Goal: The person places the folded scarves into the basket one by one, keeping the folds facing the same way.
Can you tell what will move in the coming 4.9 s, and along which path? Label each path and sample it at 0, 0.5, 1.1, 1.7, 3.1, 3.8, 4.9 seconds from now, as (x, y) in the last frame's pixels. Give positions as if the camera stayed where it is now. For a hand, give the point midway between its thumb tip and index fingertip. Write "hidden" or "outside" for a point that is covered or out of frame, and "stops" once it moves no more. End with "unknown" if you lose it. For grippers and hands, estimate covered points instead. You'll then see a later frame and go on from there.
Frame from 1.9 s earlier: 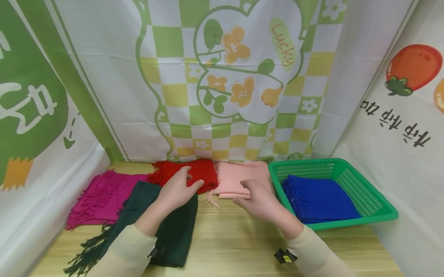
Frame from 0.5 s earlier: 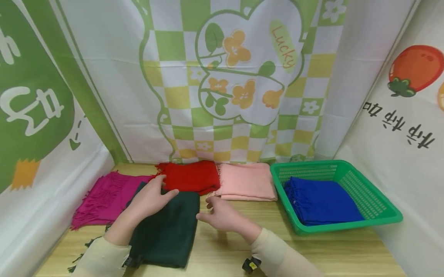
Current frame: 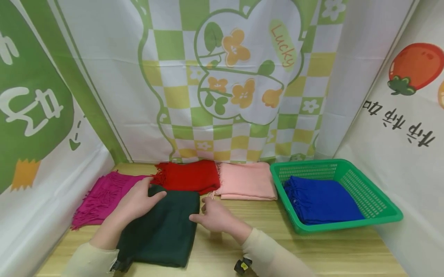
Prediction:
dark green folded scarf: (157, 226) (157, 226) (156, 224) (156, 224) (155, 224) (156, 224) (163, 216)
left hand: (155, 186) (144, 188) (140, 197) (139, 200) (148, 202) (145, 201) (151, 197)
right hand: (191, 207) (187, 210) (184, 211) (184, 211) (177, 214) (178, 214) (184, 200)

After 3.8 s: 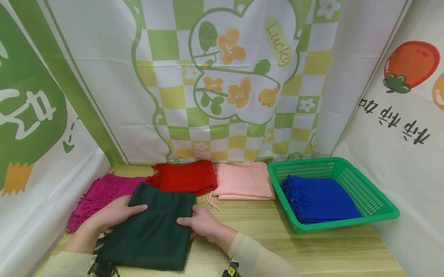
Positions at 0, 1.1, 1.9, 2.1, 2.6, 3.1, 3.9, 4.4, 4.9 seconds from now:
dark green folded scarf: (151, 227) (159, 220) (174, 214) (178, 213) (188, 211) (200, 210) (220, 206) (234, 204) (248, 200)
left hand: (141, 203) (147, 199) (158, 193) (162, 192) (170, 190) (180, 187) (197, 185) (207, 184) (219, 179)
right hand: (175, 215) (180, 202) (192, 193) (195, 192) (203, 190) (216, 189) (232, 183) (246, 179) (258, 178)

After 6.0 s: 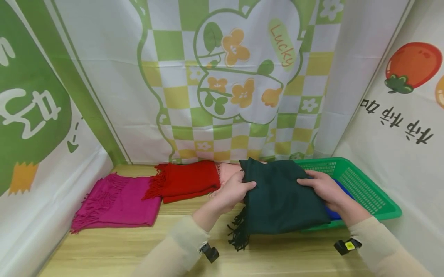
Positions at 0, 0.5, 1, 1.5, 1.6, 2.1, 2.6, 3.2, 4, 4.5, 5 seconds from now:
dark green folded scarf: (283, 197) (295, 197) (305, 196) (314, 195) (315, 195) (322, 192) (327, 190) (331, 190) (334, 190) stops
left hand: (247, 175) (256, 175) (268, 177) (271, 175) (273, 176) (280, 175) (286, 175) (294, 177) (300, 182) (298, 188) (299, 187)
right hand: (291, 174) (303, 174) (312, 173) (319, 170) (320, 170) (325, 169) (330, 168) (335, 170) (340, 173) unknown

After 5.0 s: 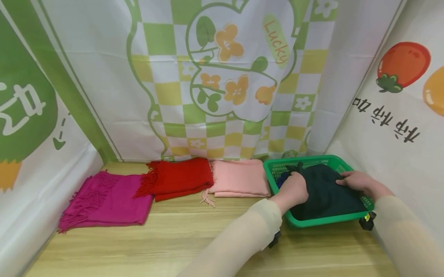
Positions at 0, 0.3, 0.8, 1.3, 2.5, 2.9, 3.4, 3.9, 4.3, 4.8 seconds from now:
left hand: (292, 185) (292, 180) (288, 178) (287, 178) (256, 161) (235, 159) (214, 158) (199, 158) (189, 158) (181, 159)
right hand: (329, 177) (330, 178) (327, 179) (323, 177) (294, 157) (279, 155) (254, 161) (234, 169) (223, 174) (206, 182)

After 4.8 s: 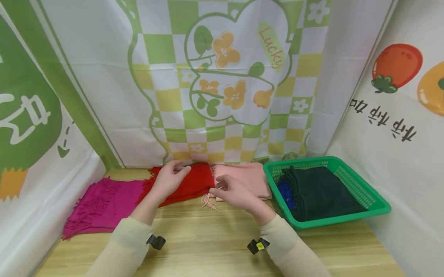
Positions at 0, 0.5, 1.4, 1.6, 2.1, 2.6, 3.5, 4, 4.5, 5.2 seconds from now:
magenta folded scarf: (109, 206) (109, 206) (109, 206) (109, 206) (109, 206) (109, 206) (109, 206) (109, 206) (109, 206) (118, 207)
left hand: (182, 163) (172, 165) (155, 172) (149, 173) (133, 175) (120, 177) (107, 184) (107, 189) (109, 196) (104, 199)
right hand: (207, 185) (195, 191) (173, 203) (168, 206) (158, 209) (151, 208) (143, 208) (144, 203) (143, 204) (140, 206)

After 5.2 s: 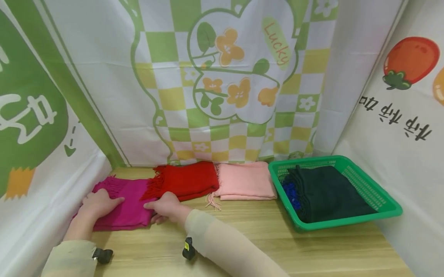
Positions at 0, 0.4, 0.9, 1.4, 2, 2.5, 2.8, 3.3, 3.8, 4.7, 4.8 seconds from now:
left hand: (110, 197) (109, 198) (109, 198) (110, 200) (108, 201) (104, 200) (104, 198) (102, 199) (101, 201) (104, 197) (104, 196)
right hand: (144, 205) (142, 206) (142, 208) (143, 209) (143, 206) (143, 209) (142, 210) (140, 214) (139, 218) (145, 214) (146, 213)

